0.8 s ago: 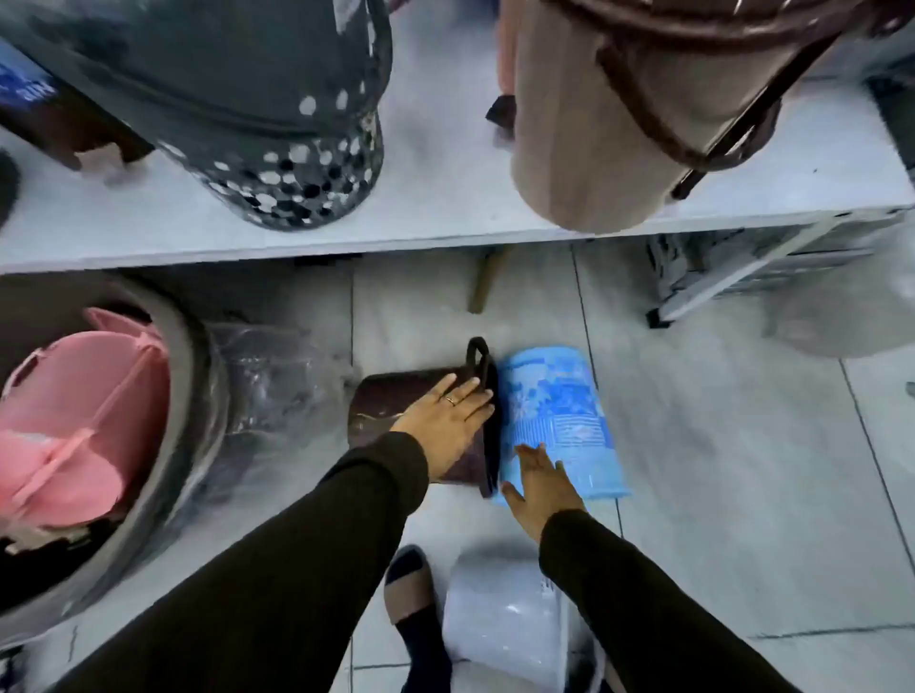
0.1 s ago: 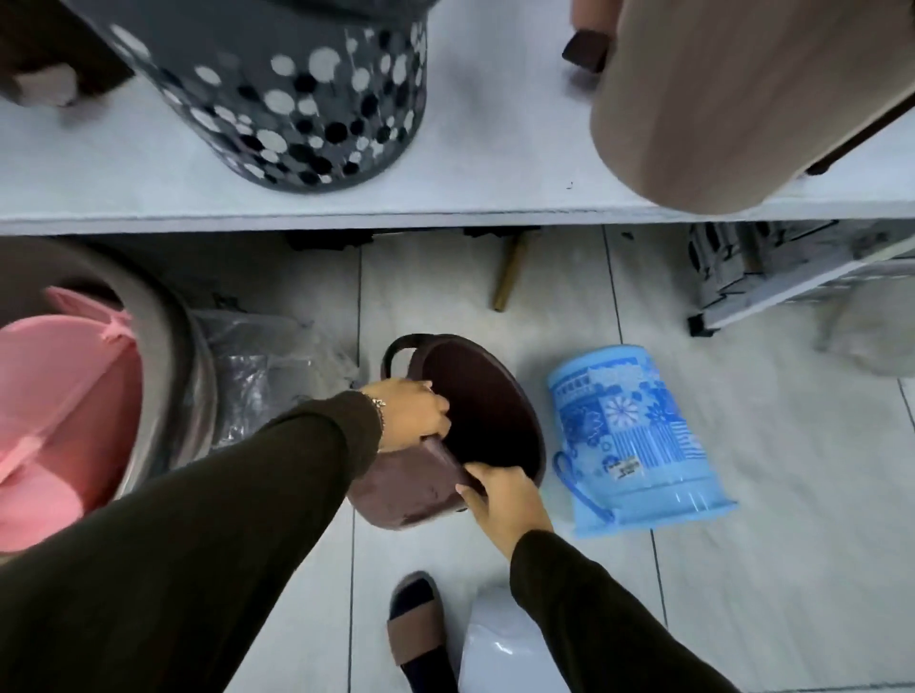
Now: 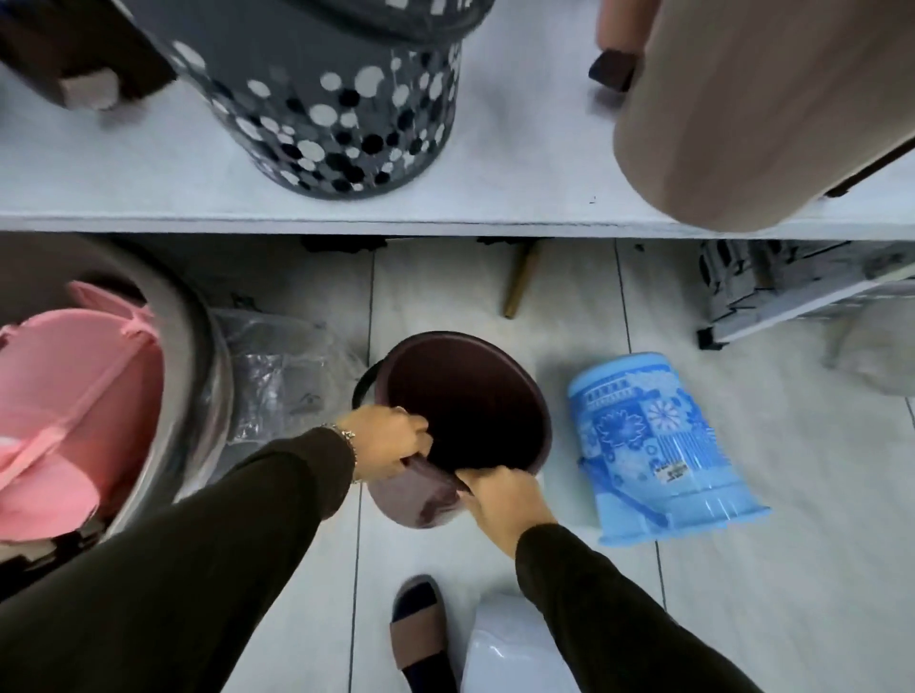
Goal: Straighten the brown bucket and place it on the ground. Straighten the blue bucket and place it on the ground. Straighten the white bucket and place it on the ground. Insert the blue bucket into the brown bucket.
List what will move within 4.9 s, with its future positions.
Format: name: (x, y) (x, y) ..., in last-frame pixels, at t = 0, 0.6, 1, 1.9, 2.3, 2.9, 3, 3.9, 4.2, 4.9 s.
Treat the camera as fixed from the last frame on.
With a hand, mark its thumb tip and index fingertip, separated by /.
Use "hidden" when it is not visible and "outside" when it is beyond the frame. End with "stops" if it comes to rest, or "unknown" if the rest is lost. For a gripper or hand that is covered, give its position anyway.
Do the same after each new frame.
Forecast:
dark brown bucket: (453, 424) (440, 403) stops
blue patterned bucket: (655, 451) (655, 451) (655, 451) (855, 469) (752, 390) (714, 373) (714, 373) (714, 373) (714, 373) (725, 391)
small white bucket: (515, 650) (515, 650) (515, 650) (515, 650) (515, 650) (515, 650) (515, 650) (600, 602) (590, 602) (596, 607)
left hand: (402, 455)/(423, 449) (398, 494)/(419, 458) (591, 535)/(597, 470) (721, 467)/(699, 411) (712, 458)/(686, 427) (651, 691)/(593, 637) outside (582, 669)/(563, 657) (579, 654)/(532, 648) (723, 468)/(680, 457)
right hand: (467, 487)/(461, 475) (478, 497)/(464, 451) (739, 511)/(736, 444) (885, 424)/(883, 415) (804, 438)/(808, 419) (740, 636)/(709, 584) (699, 685)/(661, 637) (673, 598)/(664, 542) (716, 537)/(702, 525) (769, 478)/(741, 471)

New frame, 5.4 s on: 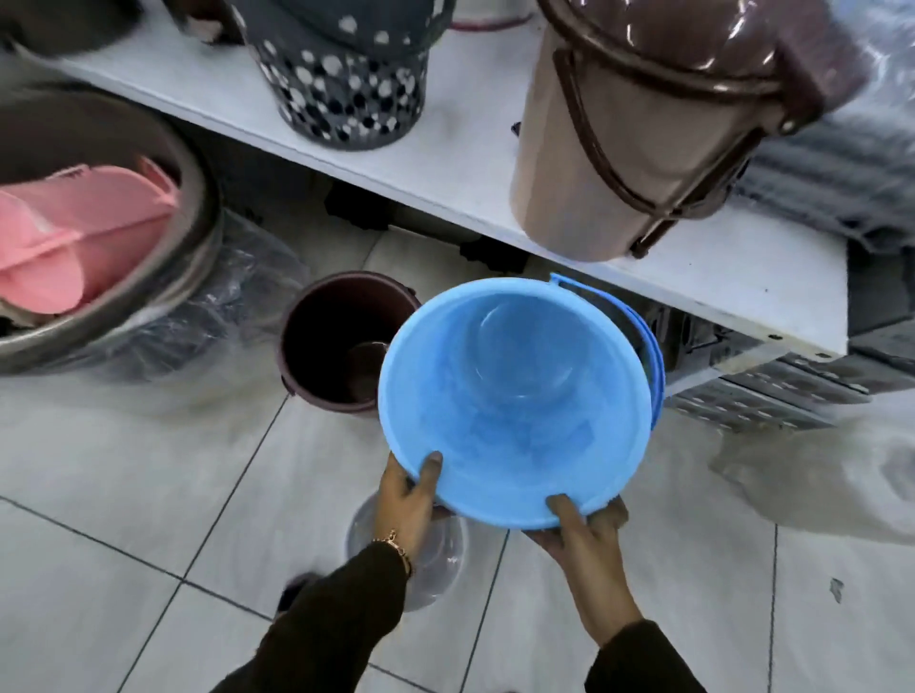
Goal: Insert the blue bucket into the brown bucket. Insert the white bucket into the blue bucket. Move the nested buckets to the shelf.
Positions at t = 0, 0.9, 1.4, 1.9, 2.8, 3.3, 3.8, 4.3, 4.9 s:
dark brown bucket: (347, 343) (347, 343) (347, 343) (347, 343) (347, 343) (312, 425) (229, 428) outside outside
blue patterned bucket: (515, 400) (344, 351) (350, 362) (350, 362) (350, 362) (345, 355) (252, 303) hidden outside
small white bucket: (410, 550) (410, 550) (408, 568) (455, 537) (338, 348) (329, 351) (203, 301) hidden outside
left hand: (433, 452)/(427, 437) (283, 393)/(264, 387) (373, 578)/(348, 559) (406, 592)/(403, 568) (284, 384)/(246, 396) (291, 402)/(284, 394) (123, 396)/(136, 376) unknown
right hand: (549, 497)/(585, 466) (379, 395)/(411, 397) (435, 605)/(483, 599) (489, 588)/(536, 562) (374, 394)/(420, 388) (363, 400)/(393, 407) (289, 395)/(357, 393) unknown

